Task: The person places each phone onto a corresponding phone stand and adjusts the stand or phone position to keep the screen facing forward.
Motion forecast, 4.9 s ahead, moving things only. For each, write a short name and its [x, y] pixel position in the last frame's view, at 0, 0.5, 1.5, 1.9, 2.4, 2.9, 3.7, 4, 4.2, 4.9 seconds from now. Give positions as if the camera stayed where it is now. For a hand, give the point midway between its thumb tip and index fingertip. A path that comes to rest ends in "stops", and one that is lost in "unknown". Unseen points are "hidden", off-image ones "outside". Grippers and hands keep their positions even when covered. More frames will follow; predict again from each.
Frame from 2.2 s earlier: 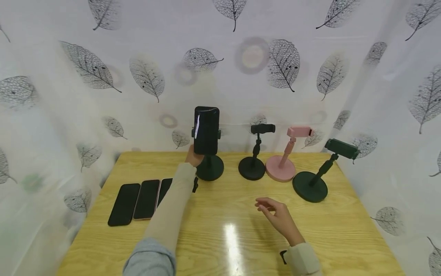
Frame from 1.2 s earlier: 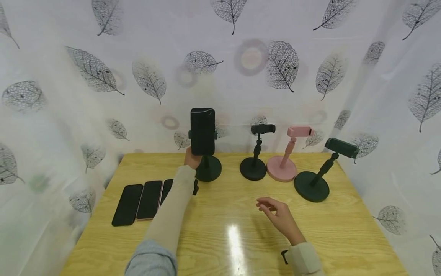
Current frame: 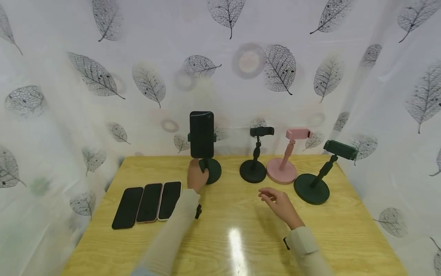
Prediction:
black phone stand: [256, 153] [256, 153] [247, 166] [245, 172] [243, 179] [242, 180] [240, 181] [238, 181] stops
left hand: [203, 161] [225, 191] [224, 198] [223, 197] [223, 197] [220, 197] [217, 196] [211, 195] [208, 195] [200, 196]
right hand: [260, 193] [259, 153] [244, 162] [243, 169] [241, 178] [240, 179] [238, 180] [235, 180] [232, 181] [236, 185]

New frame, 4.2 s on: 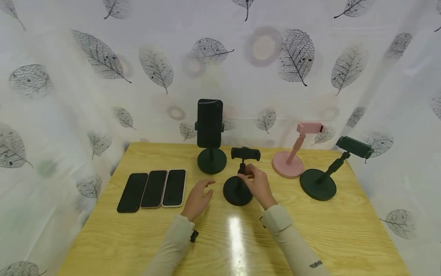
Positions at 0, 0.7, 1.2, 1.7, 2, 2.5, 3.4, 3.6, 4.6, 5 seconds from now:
phone in white case: [174, 188] [174, 188] [174, 188] [174, 188] [174, 188] [174, 188] [183, 198] [183, 199] [188, 189] [189, 189]
left hand: [213, 186] [205, 187] [185, 177] [181, 176] [181, 177] [184, 179] [185, 180] [185, 180] [191, 172] [192, 174]
right hand: [239, 174] [243, 178] [246, 188] stops

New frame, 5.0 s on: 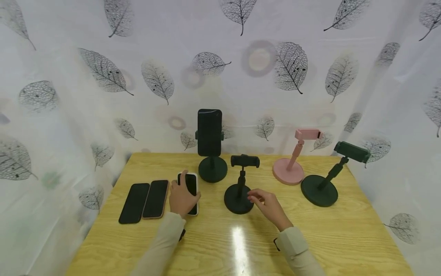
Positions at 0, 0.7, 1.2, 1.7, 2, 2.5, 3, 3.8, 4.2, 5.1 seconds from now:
phone in white case: [189, 192] [197, 195] [208, 192] [217, 191] [217, 191] [217, 190] [227, 191] [230, 189] [227, 190] [225, 192]
left hand: [193, 181] [201, 185] [212, 184] [221, 182] [221, 181] [221, 179] [217, 181] [217, 185] [227, 184] [232, 184]
right hand: [249, 196] [250, 197] [237, 201] [219, 206] [221, 211] [221, 210] [227, 206] [230, 203] [232, 210] [231, 211]

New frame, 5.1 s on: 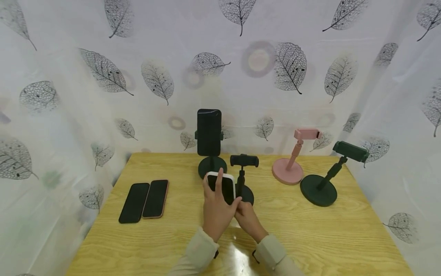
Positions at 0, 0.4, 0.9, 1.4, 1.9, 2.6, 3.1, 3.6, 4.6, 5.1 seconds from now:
phone in white case: [225, 192] [226, 190] [221, 188] [231, 172] [248, 159] [250, 156] stops
left hand: [231, 184] [232, 183] [229, 179] [240, 164] [256, 149] [259, 144] stops
right hand: [231, 211] [229, 210] [232, 202] [257, 173] [256, 162] [256, 165] [255, 164] [256, 164] [259, 166] [261, 165]

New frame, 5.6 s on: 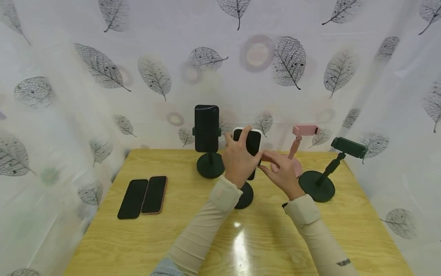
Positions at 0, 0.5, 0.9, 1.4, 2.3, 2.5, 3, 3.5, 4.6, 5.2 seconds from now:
black phone stand: [245, 195] [245, 195] [245, 195] [245, 195] [245, 195] [245, 195] [245, 195] [233, 188] [237, 163] [239, 157]
phone in white case: [248, 153] [245, 151] [243, 152] [246, 153] [244, 154] [244, 154] [244, 154] [245, 155] [244, 132] [246, 125]
left hand: [257, 137] [253, 136] [252, 136] [252, 136] [230, 162] [229, 161] [226, 170] [221, 178] stops
right hand: [259, 161] [254, 156] [253, 156] [255, 157] [255, 157] [255, 156] [258, 155] [242, 173] [236, 154] [237, 148]

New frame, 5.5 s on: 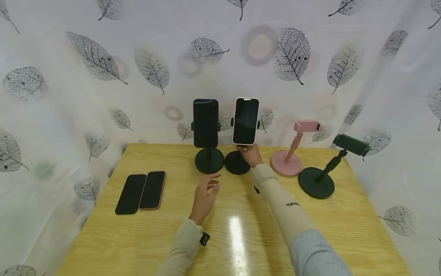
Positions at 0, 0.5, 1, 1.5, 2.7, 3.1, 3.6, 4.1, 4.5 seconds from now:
pink phone stand: [294, 146] [294, 146] [294, 147] [293, 148] [256, 177] [240, 181] [232, 184] stops
right hand: [238, 144] [283, 154] [294, 143] [290, 144] [253, 175] [237, 181] [228, 183] stops

